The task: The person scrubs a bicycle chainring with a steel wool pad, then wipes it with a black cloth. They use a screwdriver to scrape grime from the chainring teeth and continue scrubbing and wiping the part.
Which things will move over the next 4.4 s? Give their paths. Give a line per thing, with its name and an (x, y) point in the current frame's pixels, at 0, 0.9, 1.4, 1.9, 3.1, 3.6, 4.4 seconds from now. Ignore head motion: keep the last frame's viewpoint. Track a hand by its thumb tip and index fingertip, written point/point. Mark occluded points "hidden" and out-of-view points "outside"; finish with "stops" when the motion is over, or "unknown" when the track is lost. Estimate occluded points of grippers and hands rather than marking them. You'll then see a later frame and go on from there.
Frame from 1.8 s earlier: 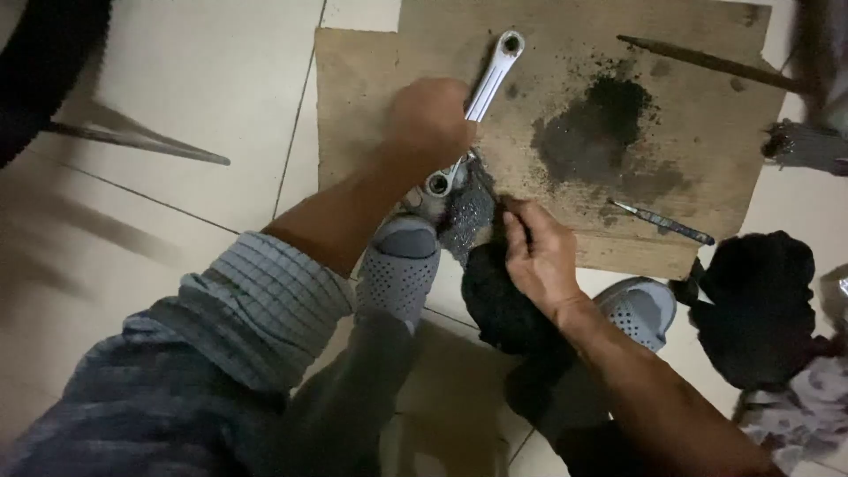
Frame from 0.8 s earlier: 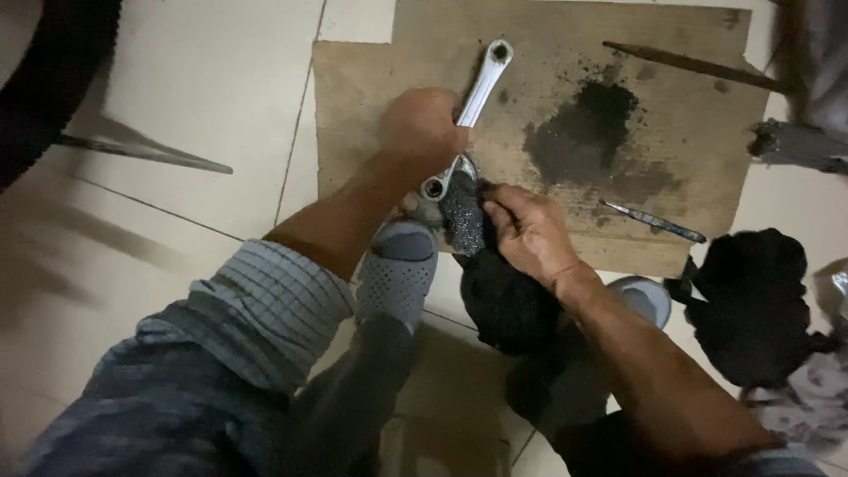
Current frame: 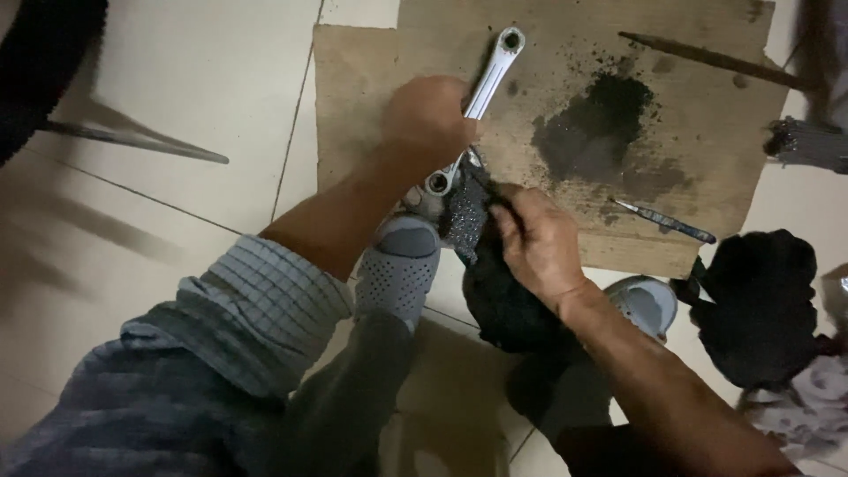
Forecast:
steel wool pad: (465, 213) (472, 220) (474, 223) (463, 222) (459, 229) (459, 231) (464, 224)
small screwdriver with orange handle: (490, 189) (511, 201) (509, 204) (509, 205) (490, 197) (489, 201) (497, 194)
left hand: (474, 119)/(462, 125) (482, 178)/(471, 158) (482, 190)/(482, 155) (475, 185)/(454, 137) (464, 183)/(433, 155) stops
right hand: (500, 211)/(496, 192) (508, 212)/(509, 196) (521, 210)/(515, 206) (529, 214)/(520, 211) (498, 211)/(492, 205) (499, 205)/(491, 205) (511, 196)/(499, 193)

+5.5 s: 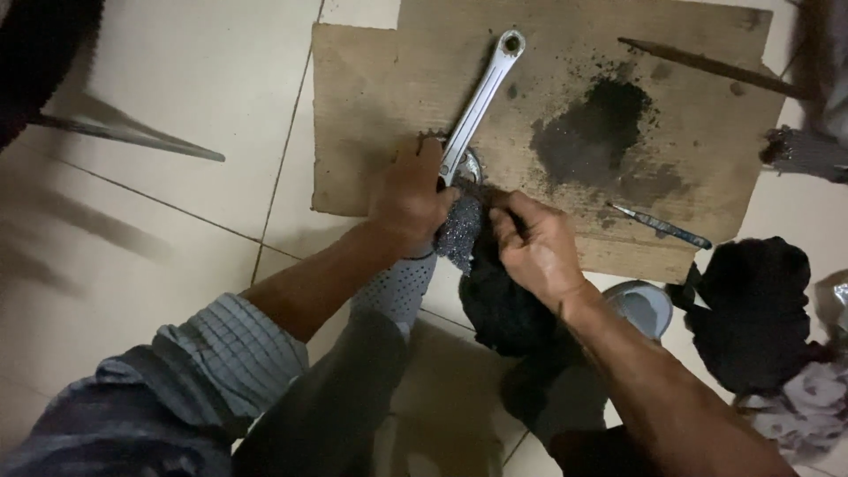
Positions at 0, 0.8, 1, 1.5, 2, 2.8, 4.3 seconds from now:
silver crank arm with chainring: (460, 139) (456, 139) (457, 142) (473, 126) (421, 104) (457, 134) (454, 137)
steel wool pad: (460, 229) (465, 222) (464, 223) (486, 226) (486, 226) (482, 223) (480, 191)
small screwdriver with orange handle: (489, 200) (489, 195) (489, 196) (511, 234) (524, 288) (493, 194) (503, 187)
left hand: (459, 189)/(439, 158) (466, 184)/(439, 150) (466, 194)/(437, 162) (474, 144)/(463, 144) (440, 110)/(421, 111) (457, 163)/(443, 155) (468, 165)/(424, 150)
right hand: (494, 212)/(485, 215) (498, 206)/(487, 205) (492, 202)/(485, 200) (527, 237)/(522, 237) (537, 305)/(535, 295) (471, 210)/(504, 189) (510, 212)/(502, 188)

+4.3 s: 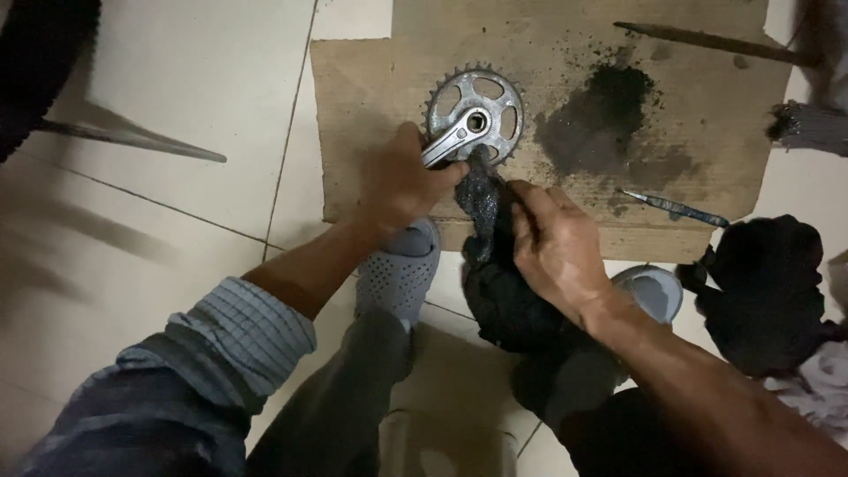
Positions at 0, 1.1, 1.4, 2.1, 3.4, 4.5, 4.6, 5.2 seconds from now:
steel wool pad: (480, 199) (460, 198) (456, 198) (452, 193) (451, 196) (444, 196) stops
small screwdriver with orange handle: (505, 184) (486, 176) (485, 177) (490, 179) (488, 187) (480, 183) (475, 178) (483, 182)
left hand: (469, 164)/(424, 152) (464, 164)/(436, 141) (462, 164)/(437, 147) (453, 160)/(430, 158) stops
right hand: (513, 209)/(504, 186) (499, 202)/(488, 180) (498, 199)/(487, 182) (491, 198)/(483, 184) (501, 207)/(490, 191) (486, 202)/(477, 187) stops

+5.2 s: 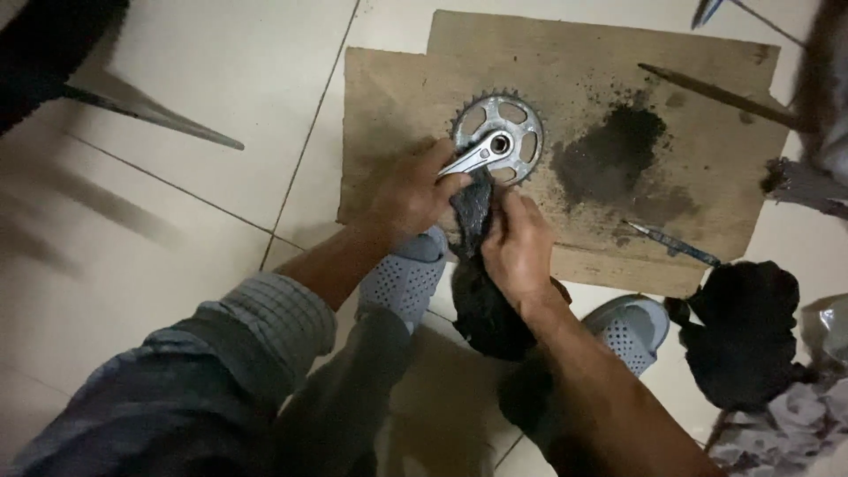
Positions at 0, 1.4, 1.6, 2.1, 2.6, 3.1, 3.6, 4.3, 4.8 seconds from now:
silver crank arm with chainring: (477, 155) (554, 102) (572, 107) (585, 116) (550, 131) (550, 147) (530, 122) (519, 117) (519, 128)
steel wool pad: (472, 208) (529, 280) (503, 274) (502, 282) (515, 279) (522, 269) (514, 266) (518, 275) (532, 278)
small screwdriver with orange handle: (496, 196) hidden hidden hidden (551, 296) (550, 280) (541, 276) (544, 271) (558, 219)
left hand: (470, 176)/(447, 172) (547, 137)/(523, 137) (563, 143)/(540, 145) (583, 129)/(572, 146) (546, 125)/(551, 147) (552, 136)/(559, 160) (517, 148)/(513, 163) (510, 132)/(522, 149) (513, 125)/(526, 161)
right hand: (498, 216)/(490, 203) (537, 321)/(551, 297) (515, 315)/(524, 296) (513, 308)/(521, 295) (521, 305)/(521, 284) (526, 294)/(539, 275) (519, 297)/(533, 277) (540, 283)/(545, 284) (557, 242)/(552, 219)

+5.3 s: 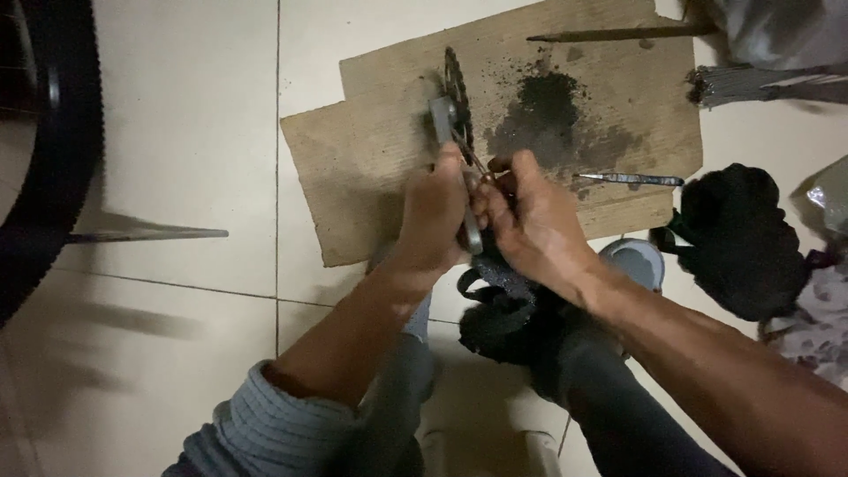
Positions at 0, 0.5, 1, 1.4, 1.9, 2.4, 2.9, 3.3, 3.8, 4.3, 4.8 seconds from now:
silver crank arm with chainring: (450, 138) (408, 120) (450, 135) (458, 140) (446, 140) (460, 147) (478, 147) (495, 150) (481, 160) (477, 154) (505, 184)
steel wool pad: (504, 278) (498, 263) (497, 268) (493, 265) (513, 273) (532, 219) (507, 158) (528, 155) (537, 133) (527, 159) (535, 110)
small screwdriver with orange handle: (482, 168) (509, 240) (517, 257) hidden hidden hidden hidden hidden (565, 270) stops
left hand: (445, 146)/(473, 184) (405, 132)/(425, 169) (459, 182)/(435, 177) (464, 188)/(435, 177) (456, 186)/(430, 180) (473, 186)/(451, 196) (481, 183)/(471, 193) (497, 191)/(483, 190) (487, 204)/(475, 184) (481, 189)/(479, 192) (492, 235)/(470, 234)
right hand: (489, 192)/(487, 174) (523, 263)/(533, 256) (533, 279)/(534, 260) (497, 321)/(502, 263) (538, 301)/(515, 255) (559, 259)/(548, 195) (510, 189)/(517, 168) (519, 179)/(527, 176) (532, 164)/(538, 162) (537, 163)/(543, 145) (545, 133)/(544, 111)

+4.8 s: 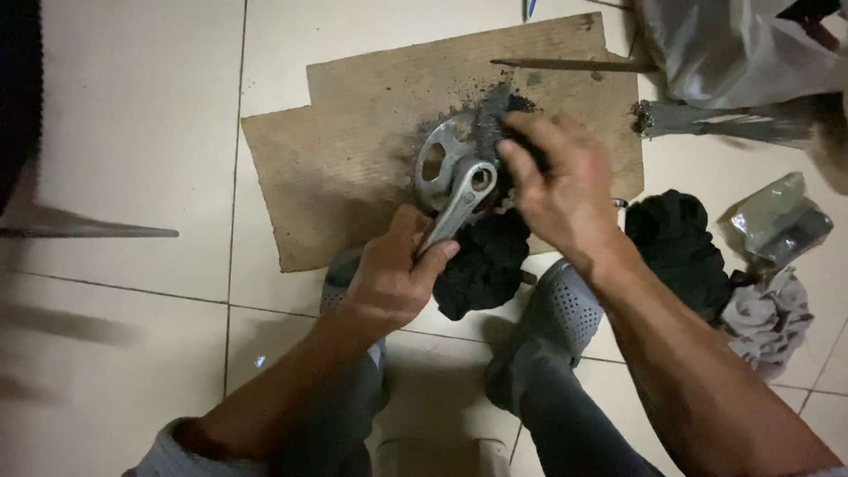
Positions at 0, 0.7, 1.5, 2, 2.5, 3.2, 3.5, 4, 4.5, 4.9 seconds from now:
silver crank arm with chainring: (464, 195) (437, 200) (394, 175) (427, 173) (467, 362) outside outside outside outside hidden
steel wool pad: (493, 126) (523, 149) (453, 366) stops
black cloth: (480, 266) (480, 266) (459, 282) (507, 215) (560, 386) outside (612, 422) (547, 394) (481, 330) outside
left hand: (450, 243)/(429, 241) (432, 245)/(418, 241) (416, 217)/(396, 213) (422, 257)/(409, 229) outside/(489, 316) outside outside outside outside unknown
right hand: (501, 148)/(501, 127) (537, 156)/(540, 147) (474, 312)/(476, 272) (566, 244)/(552, 209) (580, 415)/(547, 362) outside/(588, 417) (499, 387)/(501, 376) (521, 353)/(532, 343) (503, 332)/(506, 326) (510, 331)/(526, 316)

